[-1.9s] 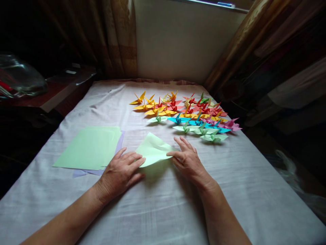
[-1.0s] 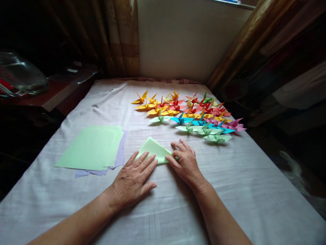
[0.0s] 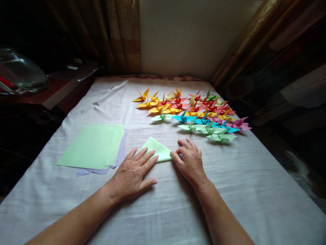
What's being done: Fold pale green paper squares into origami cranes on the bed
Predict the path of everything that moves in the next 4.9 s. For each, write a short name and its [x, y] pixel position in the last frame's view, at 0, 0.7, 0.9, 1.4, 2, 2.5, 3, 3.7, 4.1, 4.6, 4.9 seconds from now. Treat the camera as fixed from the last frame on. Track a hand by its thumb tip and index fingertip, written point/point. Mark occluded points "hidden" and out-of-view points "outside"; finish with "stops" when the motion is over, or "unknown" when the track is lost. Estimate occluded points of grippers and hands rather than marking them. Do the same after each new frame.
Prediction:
left hand: [157, 182]/[158, 158] [157, 181]/[158, 158] [156, 181]/[158, 158] [156, 181]/[158, 158] [156, 181]/[159, 158] [155, 180]/[158, 158] [155, 182]/[160, 162] [127, 190]/[136, 167] [120, 191]/[129, 168] [141, 162]/[137, 150] [142, 163]/[142, 152]
right hand: [173, 152]/[174, 157] [173, 153]/[174, 155] [173, 153]/[174, 154] [173, 153]/[173, 155] [164, 157]/[170, 148] [180, 155]/[187, 146] [179, 154]/[186, 145] [179, 154]/[185, 145] stops

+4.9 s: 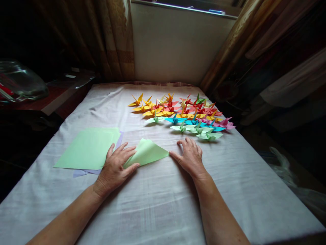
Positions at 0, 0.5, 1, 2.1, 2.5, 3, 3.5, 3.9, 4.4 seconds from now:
pale green origami paper sheet: [146, 152] [141, 146] [151, 154] [150, 153] [151, 150] stops
left hand: [137, 162]/[137, 152] [131, 160]/[137, 157] [144, 185]/[149, 159] [136, 158]/[138, 146] [149, 173]/[155, 164] [153, 181]/[156, 161] stops
right hand: [172, 151]/[177, 144] [165, 155]/[160, 142] [169, 155]/[165, 157] [171, 156]/[170, 160] [170, 156]/[170, 158] [171, 155]/[170, 156] stops

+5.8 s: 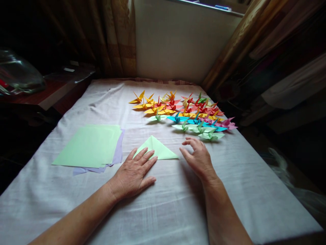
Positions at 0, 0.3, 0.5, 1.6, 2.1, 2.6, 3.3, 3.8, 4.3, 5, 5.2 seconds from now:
left hand: [155, 180]/[157, 159] [155, 179]/[157, 159] [154, 179]/[158, 160] [128, 180]/[134, 161] [118, 182]/[126, 159] [146, 183]/[149, 161] [132, 183]/[133, 160] [130, 162]/[132, 153] [136, 163]/[140, 152] [135, 162]/[140, 148] [136, 165]/[143, 160]
right hand: [180, 149]/[181, 146] [164, 154]/[162, 156] [163, 155]/[162, 156] [164, 156]/[163, 156] [165, 156]/[164, 156] [165, 155]/[163, 156] [165, 156]/[164, 157] [165, 155]/[164, 156] [172, 148]/[171, 147] [165, 155]/[162, 157] [162, 157]/[159, 159]

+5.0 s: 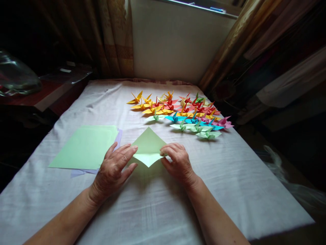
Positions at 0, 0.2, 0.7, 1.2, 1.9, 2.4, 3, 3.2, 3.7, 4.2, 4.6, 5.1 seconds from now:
left hand: [133, 162]/[139, 148] [135, 165]/[142, 160] [131, 167]/[138, 167] [128, 167]/[136, 167] [132, 163]/[136, 159] [141, 163]/[145, 147] [153, 175]/[153, 155] stops
right hand: [163, 154]/[161, 157] [161, 156]/[158, 159] [162, 160]/[157, 161] [166, 156]/[161, 156] [165, 159]/[162, 160] [161, 149]/[165, 154] [160, 146]/[160, 140] [160, 146]/[161, 137] [160, 145]/[161, 140] [160, 146]/[160, 143] [160, 145]/[160, 145] [156, 153]/[159, 145]

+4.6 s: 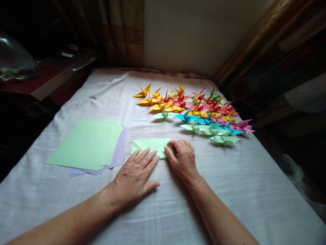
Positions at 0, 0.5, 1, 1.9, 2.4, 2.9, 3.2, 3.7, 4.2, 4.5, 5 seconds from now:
left hand: [160, 183]/[159, 159] [159, 183]/[159, 157] [160, 182]/[159, 159] [154, 183]/[157, 160] [141, 188]/[144, 163] [129, 185]/[135, 167] [125, 183]/[134, 167] [139, 175]/[142, 156] [145, 185]/[149, 161] [135, 187]/[141, 163] [131, 160]/[127, 155]
right hand: [168, 147]/[168, 147] [162, 155]/[166, 147] [173, 154]/[173, 145] [163, 154]/[164, 156] stops

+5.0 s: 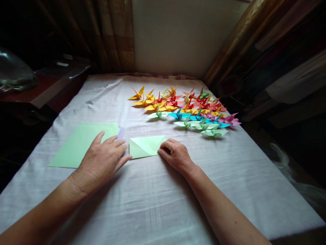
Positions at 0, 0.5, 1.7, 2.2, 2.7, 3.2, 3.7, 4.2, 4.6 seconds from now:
left hand: [129, 157]/[125, 153] [131, 144]/[129, 141] [147, 168]/[149, 151] [140, 160]/[144, 149] [139, 160]/[141, 160] [148, 166]/[156, 158] [153, 177]/[155, 154] stops
right hand: [160, 150]/[161, 152] [160, 149]/[161, 152] [159, 152]/[154, 153] [167, 151]/[160, 148] [168, 154]/[164, 157] [165, 148]/[168, 152] [165, 147]/[164, 136] [164, 145]/[164, 137] [164, 145]/[164, 138]

